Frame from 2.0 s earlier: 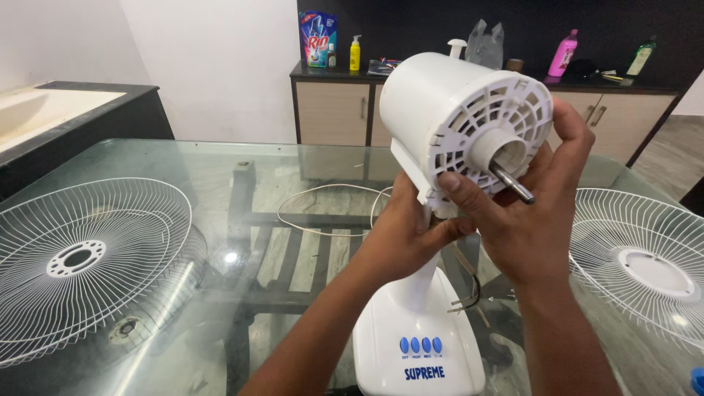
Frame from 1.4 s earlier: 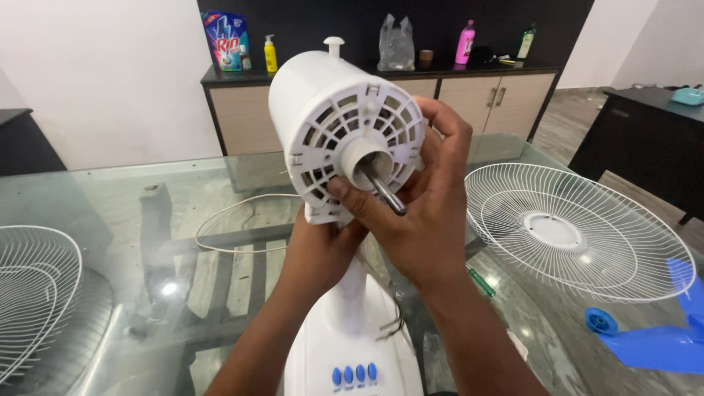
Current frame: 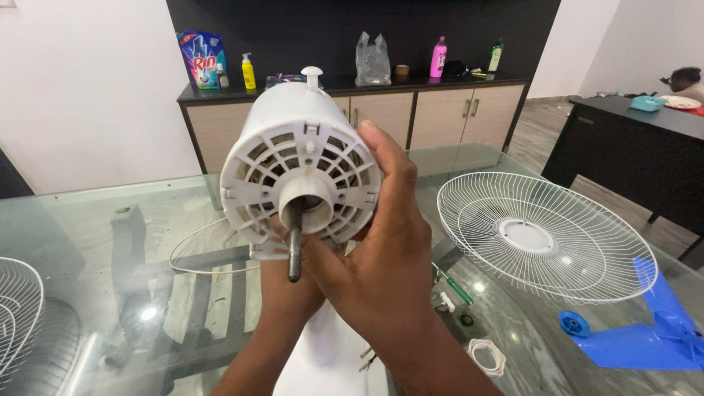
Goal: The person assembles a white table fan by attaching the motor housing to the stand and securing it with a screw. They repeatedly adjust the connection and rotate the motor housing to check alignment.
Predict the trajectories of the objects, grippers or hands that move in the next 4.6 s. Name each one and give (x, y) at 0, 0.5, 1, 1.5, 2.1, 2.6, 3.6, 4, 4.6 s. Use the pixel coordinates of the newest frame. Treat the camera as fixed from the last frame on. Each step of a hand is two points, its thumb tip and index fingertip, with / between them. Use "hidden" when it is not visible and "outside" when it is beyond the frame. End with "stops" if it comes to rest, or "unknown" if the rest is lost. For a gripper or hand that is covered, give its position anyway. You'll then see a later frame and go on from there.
white fan motor housing: (300, 171) (248, 180) (234, 195) (238, 198) (214, 246) (214, 236) (235, 216) (221, 219) (218, 212)
white fan stand with blue buttons: (328, 354) (292, 355) (267, 381) (278, 382) (271, 379) (274, 372) (279, 372) (283, 374) (282, 386)
left hand: (336, 243)/(325, 228) (309, 255)/(305, 243) (285, 286)/(288, 249) (276, 285)/(305, 245) (263, 280)/(287, 272) (270, 266)/(279, 237) (274, 269)/(282, 253) (272, 274)/(285, 257) (270, 272)/(265, 231)
right hand: (280, 220)/(367, 129) (296, 234)/(339, 142) (284, 225)/(343, 132) (269, 241)/(326, 139) (273, 237)/(301, 201) (281, 222)/(282, 210) (282, 212)/(305, 171) (278, 217)/(312, 154) (254, 282)/(314, 150)

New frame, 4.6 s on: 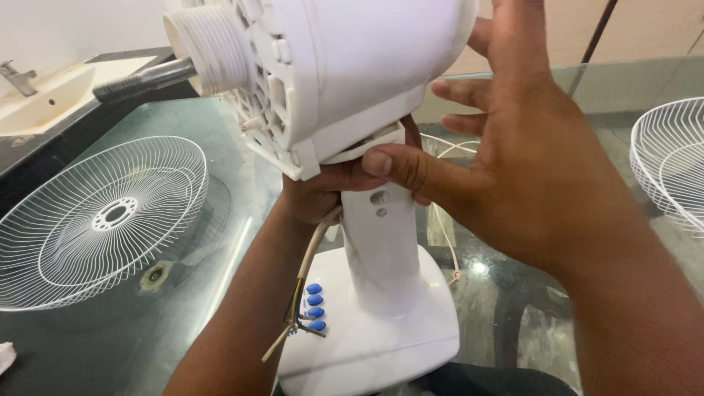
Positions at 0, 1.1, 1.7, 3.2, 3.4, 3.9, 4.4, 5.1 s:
white fan motor housing: (330, 72) (305, 65) (306, 93) (268, 66) (276, 69) (261, 70) (273, 49) (295, 78)
white fan stand with blue buttons: (377, 295) (387, 300) (381, 300) (390, 298) (390, 298) (396, 297) (385, 296) (403, 290)
left hand: (382, 168)/(382, 117) (393, 153)/(405, 129) (392, 162)/(401, 140) (391, 172)/(400, 118) (400, 180)/(412, 118) (390, 194)/(409, 115) (381, 173)/(393, 111) (390, 170)/(407, 157)
right hand: (362, 162)/outside (382, 212)/(434, 10) (377, 211)/(390, 122) (382, 218)/(390, 115) (384, 222)/(398, 126) (385, 218)/(398, 117) (385, 218)/(393, 123) (383, 219)/(397, 112)

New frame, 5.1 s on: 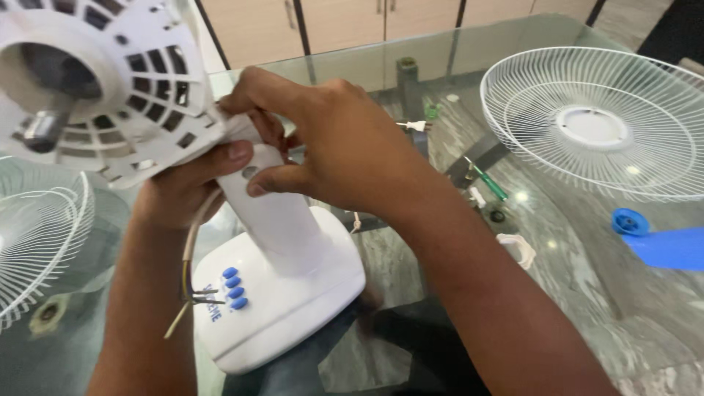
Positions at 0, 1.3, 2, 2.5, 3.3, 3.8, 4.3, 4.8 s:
white fan motor housing: (104, 82) (85, 52) (78, 50) (66, 67) (86, 97) (64, 68) (123, 60) (113, 72)
white fan stand with blue buttons: (280, 259) (263, 268) (250, 276) (246, 277) (260, 267) (248, 283) stops
metal bolt: hidden hidden (464, 166) (447, 157) (353, 191) (258, 200) (258, 192) (259, 192)
left hand: (245, 155)/(261, 140) (241, 151)/(259, 138) (239, 154)/(255, 136) (234, 156)/(249, 144) (240, 165)/(255, 147) (237, 173)/(256, 144) (246, 166)/(261, 138) (245, 173)/(265, 140)
right hand: (244, 201)/(226, 101) (495, 169)/(485, 159) (458, 173)/(461, 159) (449, 148)/(461, 151) (363, 202)/(367, 194) (270, 219)/(278, 201) (269, 215)/(280, 205) (264, 209)/(276, 194)

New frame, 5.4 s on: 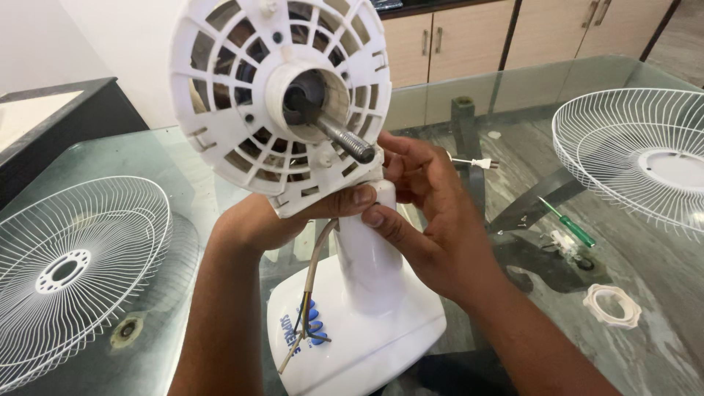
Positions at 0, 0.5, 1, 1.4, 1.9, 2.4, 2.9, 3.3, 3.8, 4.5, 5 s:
white fan motor housing: (280, 97) (275, 98) (276, 104) (277, 106) (254, 109) (254, 117) (236, 151) (221, 184) (230, 194) (207, 180) (209, 172)
white fan stand with blue buttons: (363, 303) (365, 300) (361, 309) (361, 322) (352, 361) (380, 341) (385, 346) (392, 345) (397, 350) (371, 338) (347, 333)
left hand: (366, 196)/(369, 168) (371, 201)/(392, 139) (371, 202)/(393, 152) (375, 202)/(398, 159) (357, 202)/(382, 175) (361, 193)/(381, 169) (359, 182)/(373, 166) (361, 182)/(367, 166) (355, 179)/(366, 166) (351, 172)/(363, 148) (340, 192)/(348, 158)
right hand: (369, 211)/(383, 148) (379, 216)/(367, 164) (379, 210)/(366, 168) (383, 211)/(372, 173) (346, 246)/(369, 207) (350, 242)/(366, 200) (333, 258)/(365, 190) (336, 255)/(369, 203) (334, 259)/(367, 206) (335, 255)/(369, 190) (343, 258)/(404, 180)

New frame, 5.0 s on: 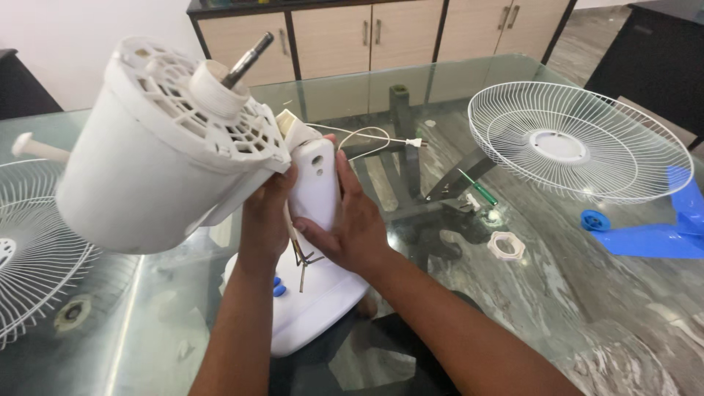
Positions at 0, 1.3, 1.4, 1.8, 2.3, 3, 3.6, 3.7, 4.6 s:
white fan motor housing: (165, 148) (153, 159) (147, 149) (139, 134) (151, 56) (211, 40) (203, 56) (195, 48) (184, 36)
screw with white knob: (470, 202) (470, 202) (470, 202) (470, 202) (470, 202) (470, 202) (476, 205) (475, 207) (343, 139)
left hand: (292, 165)/(297, 137) (206, 253)/(242, 142) (180, 270)/(203, 123) (160, 211)/(195, 95) (261, 134)/(254, 76) (295, 99)/(287, 71) (272, 93)/(273, 65) (271, 91)/(274, 65) (252, 98)/(264, 74)
right hand: (297, 228)/(347, 156) (288, 232)/(326, 164) (287, 231)/(326, 162) (293, 229)/(328, 157) (295, 229)/(328, 161) (309, 225)/(322, 166) (473, 207)/(478, 198) (473, 211)/(476, 203) (349, 158)/(363, 137)

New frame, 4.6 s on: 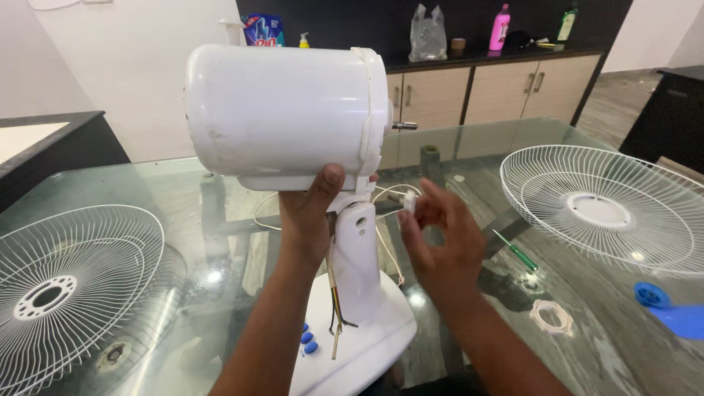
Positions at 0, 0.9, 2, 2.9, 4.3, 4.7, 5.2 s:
white fan motor housing: (288, 116) (298, 121) (292, 118) (258, 108) (295, 126) (290, 122) (293, 153)
white fan stand with blue buttons: (357, 314) (357, 314) (357, 314) (348, 319) (346, 320) (339, 317) (346, 307)
screw with white knob: (408, 202) (381, 246) (387, 256) (376, 271) (384, 271) (384, 271) hidden
left hand: (336, 165)/(340, 143) (359, 170)/(341, 155) (303, 166)/(344, 146) (302, 155)/(307, 128) (226, 164)/(333, 128) (240, 141)/(238, 118) (224, 130)/(204, 134)
right hand: (403, 216)/(418, 199) (381, 261)/(395, 244) (390, 260)/(388, 242) (370, 275)/(379, 244) (367, 272)/(377, 240) (360, 277)/(374, 239) (326, 288)/(375, 238)

